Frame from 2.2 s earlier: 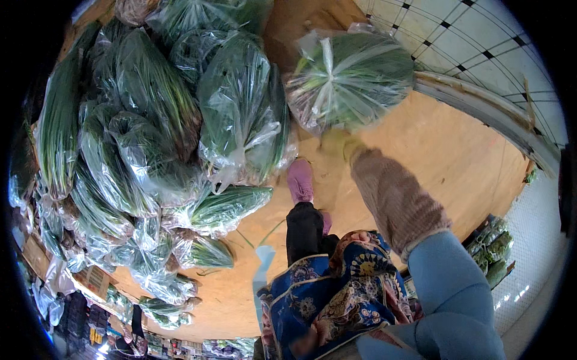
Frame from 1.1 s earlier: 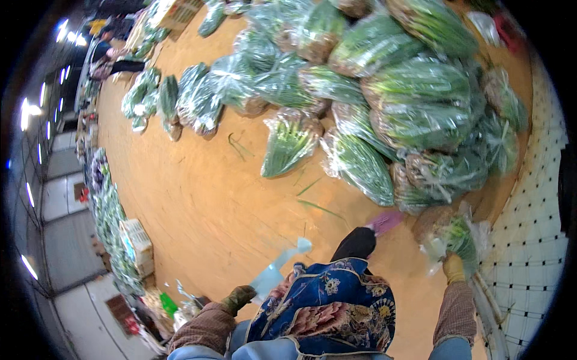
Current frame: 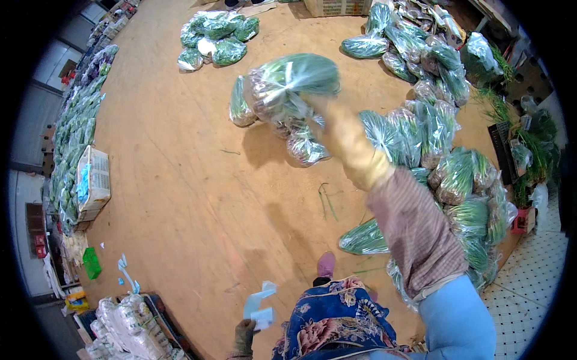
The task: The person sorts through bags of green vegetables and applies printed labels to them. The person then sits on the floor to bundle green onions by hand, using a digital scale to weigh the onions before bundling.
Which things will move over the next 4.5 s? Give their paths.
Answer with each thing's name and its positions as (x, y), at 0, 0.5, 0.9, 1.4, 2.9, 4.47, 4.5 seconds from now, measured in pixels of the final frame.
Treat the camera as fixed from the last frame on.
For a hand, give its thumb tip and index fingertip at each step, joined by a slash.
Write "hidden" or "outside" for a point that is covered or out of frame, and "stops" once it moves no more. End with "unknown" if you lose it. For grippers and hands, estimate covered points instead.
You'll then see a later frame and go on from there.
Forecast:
blue label backing strip: (259, 308) (345, 240) (373, 239) (379, 265) (362, 187) (386, 239) (387, 239)
knotted bag of green onions: (290, 87) (243, 65) stops
clear bag of green onions: (368, 238) (368, 238) (368, 238) (368, 238) (392, 114) hidden hidden
left hand: (254, 320)/(254, 320) (329, 250)/(336, 243) (359, 256)/(361, 251) (368, 274)/(369, 273) (365, 185)/(369, 184) (386, 232)/(387, 233) (386, 231)/(387, 233)
right hand: (320, 126)/(314, 110) (349, 248)/(344, 245) (388, 240)/(389, 233) (383, 272)/(381, 269) (377, 136)/(388, 126) (399, 241)/(397, 242) (403, 245)/(401, 245)

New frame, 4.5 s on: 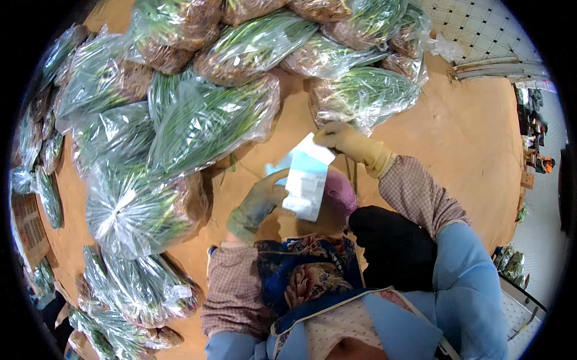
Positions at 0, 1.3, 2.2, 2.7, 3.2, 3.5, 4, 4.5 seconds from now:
blue label backing strip: (306, 180) (271, 210) (166, 222) (201, 213) (185, 195) (188, 191) (214, 208) (213, 222)
small bag of green onions: (362, 97) (343, 114) (85, 292) stops
clear bag of green onions: (183, 20) (183, 20) (183, 20) (183, 20) (183, 20) (183, 20) (173, 10) (164, 25)
left hand: (288, 191)/(291, 175) (268, 229)/(266, 226) (174, 238)/(173, 227) (201, 219)/(202, 203) (185, 207)/(183, 196) (197, 221)/(195, 207) (218, 230)/(219, 225) (223, 237)/(223, 225)
right hand: (321, 136)/(320, 137) (360, 94)/(359, 78) (129, 242)/(113, 230) (185, 195)/(191, 191) (168, 199)/(170, 190) (140, 33)/(139, 32) outside (175, 3)/(188, 4)

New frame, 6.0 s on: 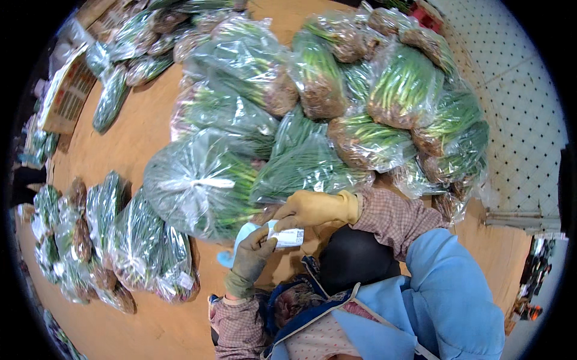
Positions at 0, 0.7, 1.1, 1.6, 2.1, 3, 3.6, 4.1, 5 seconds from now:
blue label backing strip: (261, 238) (290, 214) (278, 237) (231, 259) (182, 255) (281, 231) (292, 243) (286, 258) (174, 269)
clear bag of green onions: (370, 142) (366, 137) (351, 134) hidden (74, 241) stops
long bag of green onions: (311, 177) (311, 177) (311, 177) (311, 177) (311, 177) (311, 177) (307, 168) (298, 159) (84, 237)
left hand: (272, 241)/(273, 229) (282, 244)/(282, 235) (271, 256)/(276, 252) (219, 261)/(223, 252) (205, 273)/(198, 259) (271, 258)/(276, 248) (283, 251)/(283, 247) (275, 262)/(275, 253) (168, 284)/(175, 267)
right hand: (284, 227)/(277, 220) (367, 158)/(354, 137) (373, 133)/(367, 121) unknown

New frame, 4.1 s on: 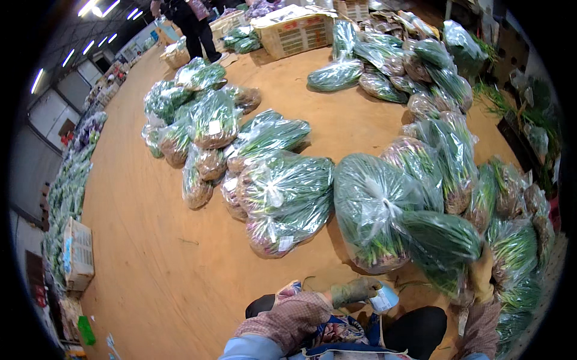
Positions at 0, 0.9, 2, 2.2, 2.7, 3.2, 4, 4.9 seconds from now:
blue label backing strip: (382, 298) (342, 232) (397, 284) (397, 288) (390, 297) (349, 352) hidden hidden
long bag of green onions: (440, 247) (237, 131) (237, 131) (237, 131) (237, 131) (237, 131) (237, 131) hidden
slim bag of green onions: (481, 200) (481, 200) (481, 200) (475, 202) (474, 203) (412, 175) hidden hidden
left hand: (375, 294)/(377, 290) (313, 238)/(328, 233) (382, 293)/(381, 294) (375, 295)/(376, 295) (378, 313)/(379, 312) outside unknown
right hand: (469, 252)/(477, 240) (339, 234)/(340, 215) (493, 212)/(493, 211) (467, 207)/(471, 210) (476, 218)/(479, 220) (435, 204)/(422, 205) unknown

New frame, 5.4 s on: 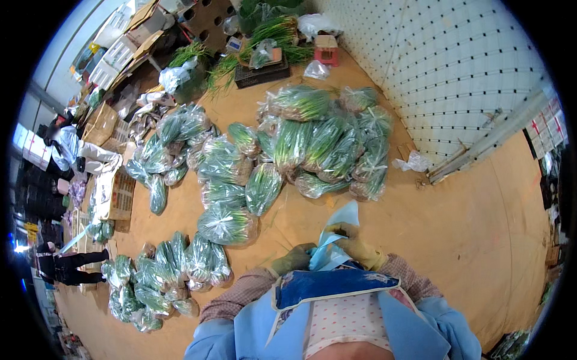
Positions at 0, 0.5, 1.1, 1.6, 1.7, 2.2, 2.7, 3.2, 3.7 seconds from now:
blue label backing strip: (334, 238) (307, 200) (246, 147) (219, 119) (220, 111) (197, 73) (140, 41) (184, 35) hidden
left hand: (320, 261)/(322, 253) (299, 195)/(300, 175) (239, 145)/(238, 138) (202, 109)/(210, 105) (200, 106)/(209, 105) (195, 68)/(198, 69) (148, 33)/(144, 31) (192, 61)/(192, 57) (224, 60)/(226, 60)
right hand: (331, 245)/(326, 232) (309, 195)/(307, 199) (238, 142)/(232, 124) (209, 108)/(203, 106) (207, 94)/(205, 96) (198, 74)/(196, 72) (228, 40)/(232, 40) (255, 78)/(256, 81) (268, 83)/(269, 90)

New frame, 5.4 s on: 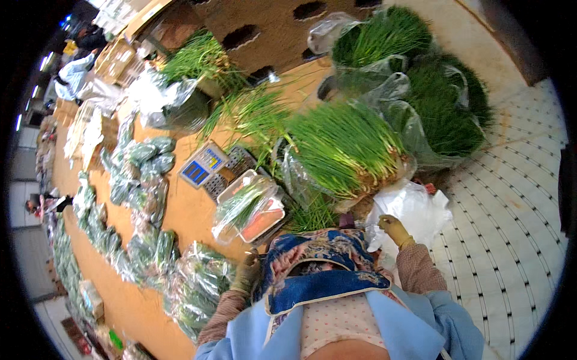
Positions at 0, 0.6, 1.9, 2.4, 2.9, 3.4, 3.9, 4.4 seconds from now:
left hand: (256, 259)/(256, 256) (312, 253)/(310, 247) (313, 250)/(311, 247) (312, 252)/(311, 249) (290, 261)/(287, 256) (290, 279)/(293, 279) (263, 260)/(263, 258) (214, 229)/(214, 227)
right hand: (380, 224)/(379, 219) (329, 223)/(331, 220) (341, 255)/(338, 249) (343, 259)/(339, 252) (346, 255)/(342, 248) (308, 235)/(301, 227) (301, 211)/(302, 197) (271, 169)/(270, 168)

